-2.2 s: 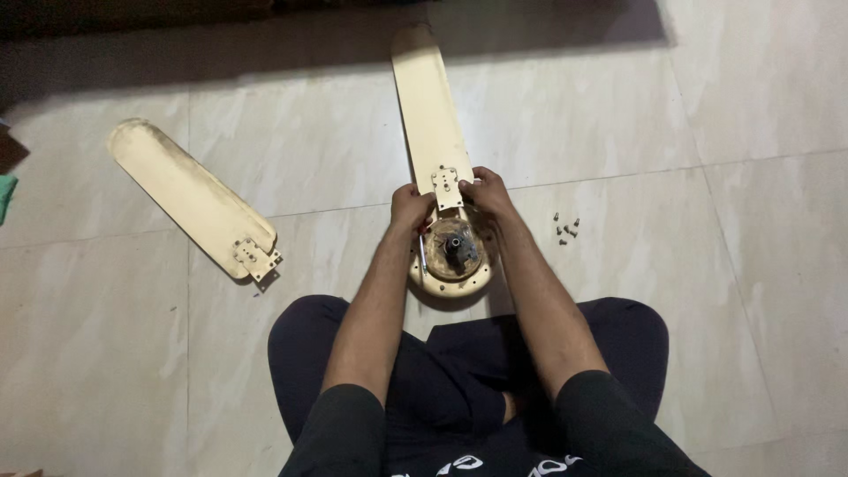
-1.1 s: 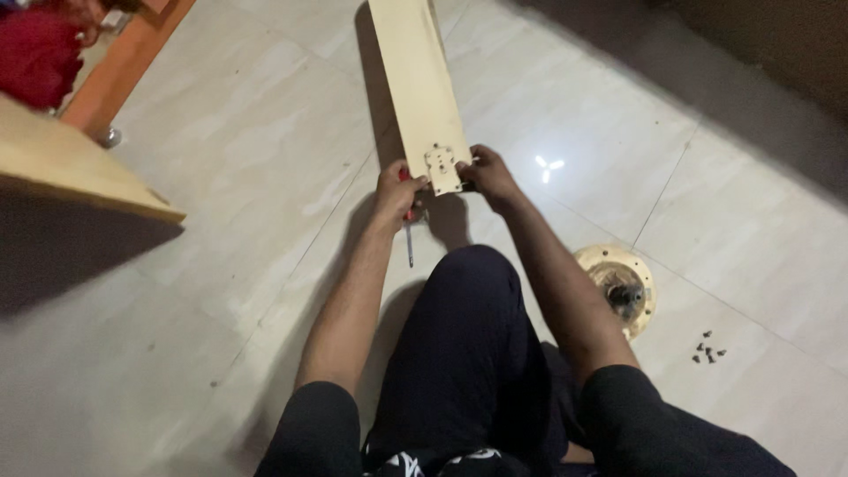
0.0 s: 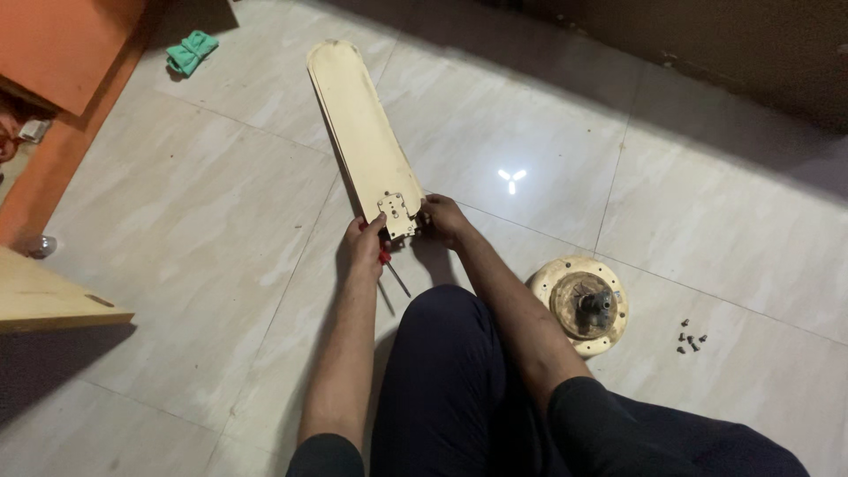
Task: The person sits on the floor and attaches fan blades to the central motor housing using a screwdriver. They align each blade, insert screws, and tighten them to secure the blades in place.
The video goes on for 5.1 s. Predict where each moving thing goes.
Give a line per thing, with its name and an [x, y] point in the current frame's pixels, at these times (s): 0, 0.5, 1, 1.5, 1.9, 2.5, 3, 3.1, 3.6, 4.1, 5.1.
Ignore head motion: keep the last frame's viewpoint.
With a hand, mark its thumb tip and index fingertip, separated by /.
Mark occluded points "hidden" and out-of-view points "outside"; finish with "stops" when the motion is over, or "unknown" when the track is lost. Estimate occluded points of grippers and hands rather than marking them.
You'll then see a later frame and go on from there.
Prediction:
cream fan blade: [362, 136] [358, 135] [351, 139] [391, 159] stops
cream fan blade: hidden [419, 143] [418, 126] [474, 98] [678, 192] [742, 288] [712, 283] [698, 273] [657, 241] [646, 238] [652, 251]
red-handled screwdriver: [388, 265] [380, 258] [376, 271] [425, 225] [565, 255] [603, 275] [603, 262] hidden hidden hidden [643, 343]
round fan motor housing: [580, 306] [580, 306] [580, 306] [580, 306] [580, 306] [580, 306] [588, 293] [588, 291] [586, 294] [590, 295] [588, 302]
left hand: [384, 217]/[375, 219] [371, 212]/[365, 215] [381, 212]/[370, 213] [470, 187]/[452, 173] [612, 228]/[614, 205] [652, 262]/[648, 250] [606, 302]/[610, 257] [604, 299]/[596, 262] [603, 302]/[596, 261] [604, 306]/[610, 263] [664, 355]/[658, 332]
right hand: [423, 202]/[417, 205] [468, 184]/[466, 190] [469, 190]/[466, 195] [505, 176]/[497, 179] [640, 238]/[647, 226] [693, 293]/[712, 291] [666, 288]/[678, 286] [663, 282]/[672, 280] [641, 252]/[647, 249] [631, 253]/[641, 249] [692, 344]/[695, 338]

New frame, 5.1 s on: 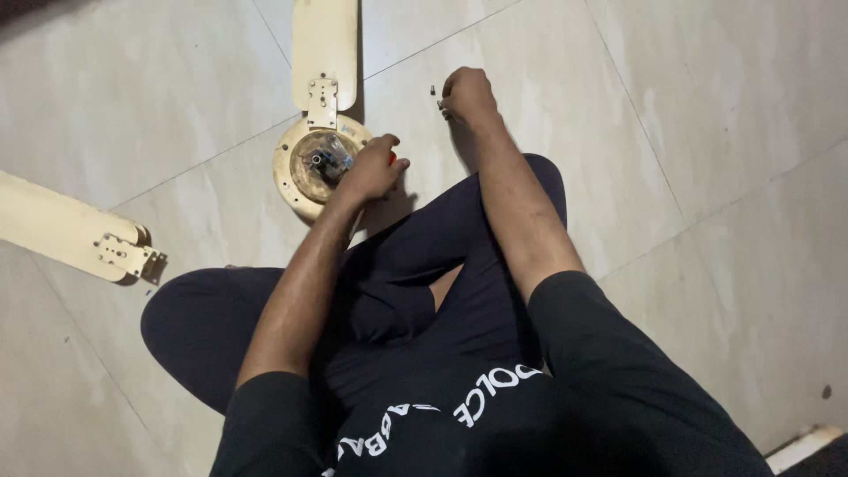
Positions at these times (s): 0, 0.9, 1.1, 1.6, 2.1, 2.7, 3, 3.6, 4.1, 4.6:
cream fan blade: [326, 50] [326, 50] [326, 50] [309, 63] [309, 63] [320, 62] [324, 59] [330, 55] [323, 52] [326, 45]
red-handled screwdriver: [392, 160] [312, 112] [256, 172] hidden hidden hidden hidden hidden hidden hidden
left hand: [412, 157]/[398, 136] [327, 108]/[318, 84] [269, 104]/[256, 90] [297, 112]/[273, 78] [303, 115]/[289, 93] [304, 115]/[294, 95] [301, 113]/[288, 93] [305, 113]/[293, 101] stops
right hand: [448, 103]/[446, 95] [388, 87]/[386, 83] [328, 100]/[328, 94] [320, 93]/[320, 89] [335, 86]/[337, 80] [342, 95]/[338, 93] [346, 95]/[343, 94] [347, 96]/[345, 95] [346, 91]/[344, 90] [323, 108]/[321, 98]

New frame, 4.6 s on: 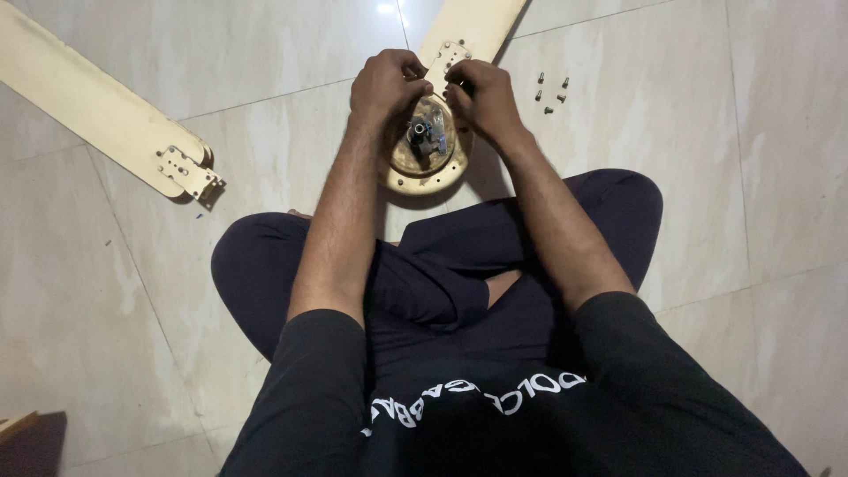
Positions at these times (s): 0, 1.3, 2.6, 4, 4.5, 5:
cream fan blade: [474, 27] outside outside stops
red-handled screwdriver: hidden hidden hidden [447, 68] [444, 86] [445, 69]

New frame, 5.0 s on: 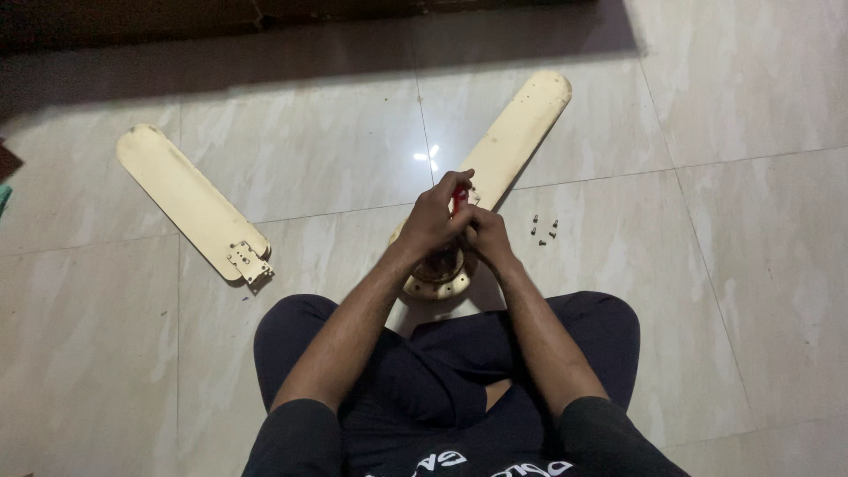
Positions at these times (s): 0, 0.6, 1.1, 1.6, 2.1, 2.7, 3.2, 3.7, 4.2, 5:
right hand: [462, 221]/[459, 213] [460, 217]/[462, 208] [468, 219]/[465, 214] [472, 217]/[465, 192] [473, 215]/[472, 182] [468, 215]/[477, 195] [467, 214]/[477, 192] [467, 216]/[473, 199] [471, 213]/[470, 194] [471, 209]/[467, 193]

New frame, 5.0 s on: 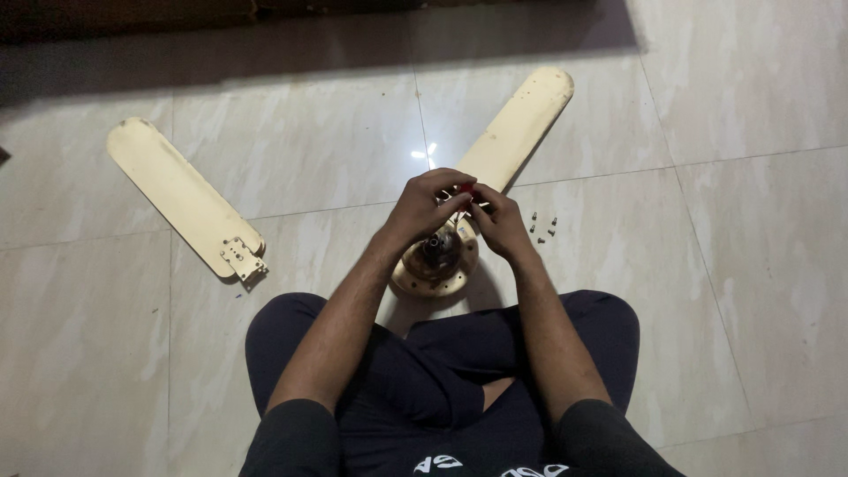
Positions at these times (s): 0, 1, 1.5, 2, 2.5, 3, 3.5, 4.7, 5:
cream fan blade: [518, 130] [513, 136] [510, 137] [508, 133] [510, 134] [512, 133] [511, 133] [469, 179] [469, 179]
red-handled screwdriver: [465, 196] [463, 195] [464, 204] [465, 204] [459, 201] [458, 194] [456, 200] [485, 252] [492, 259]
left hand: [469, 198]/[472, 181] [479, 198]/[472, 181] [467, 203]/[483, 184] [481, 210]/[481, 192] [460, 195]/[471, 175] [469, 194]/[472, 174] [459, 188]/[463, 175] [515, 225]/[521, 216] [522, 233]/[521, 218]
right hand: [469, 204]/[465, 188] [462, 224]/[465, 229] [461, 215]/[457, 223] [460, 220]/[460, 224] [459, 216]/[455, 223] [458, 215]/[455, 223] [458, 217]/[455, 224] [558, 220]/[564, 219] [551, 219]/[549, 215]

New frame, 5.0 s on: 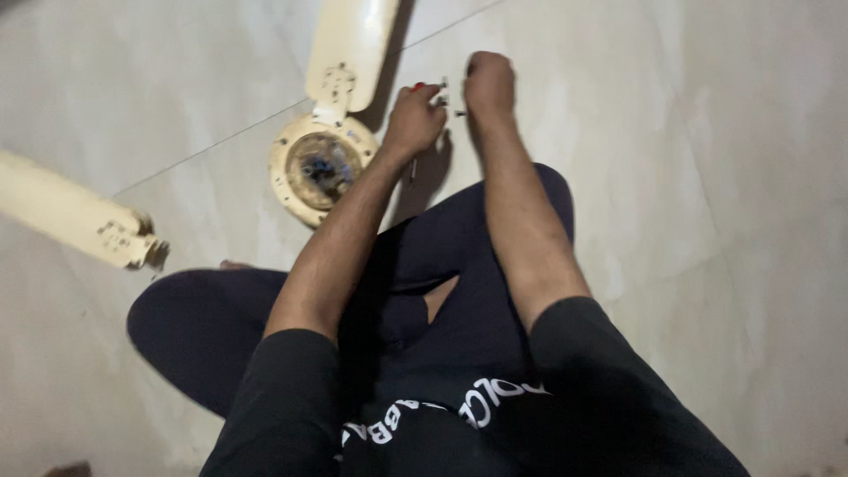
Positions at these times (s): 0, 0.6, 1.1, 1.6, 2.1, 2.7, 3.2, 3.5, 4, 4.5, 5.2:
cream fan blade: [350, 53] [350, 53] [350, 65] [333, 67] [324, 60] stops
red-handled screwdriver: [415, 148] [274, 88] [287, 83] [284, 80] [284, 75] [278, 60] [265, 66] [256, 70] [239, 79] [248, 77] [286, 65]
small metal screw: [451, 79] [416, 76] [388, 73] [373, 68] hidden hidden hidden hidden hidden hidden hidden
left hand: [440, 107]/[437, 86] [303, 112]/[298, 96] [322, 113]/[319, 97] [319, 111]/[316, 95] [316, 110]/[312, 86] [282, 53]/[282, 59] [254, 54]/[259, 70] [244, 61]/[246, 88] [247, 60]/[258, 82] [258, 56]/[264, 75] [297, 72]/[276, 42]
right hand: [474, 76]/[471, 71] [405, 69]/[400, 64] [394, 59]/[383, 66] [379, 57]/[371, 63] [338, 91]/[337, 79] [335, 106]/[329, 100] [341, 104]/[337, 96] [345, 105]/[343, 100] [336, 109]/[349, 102] [332, 111]/[324, 94] [319, 109]/[311, 100]

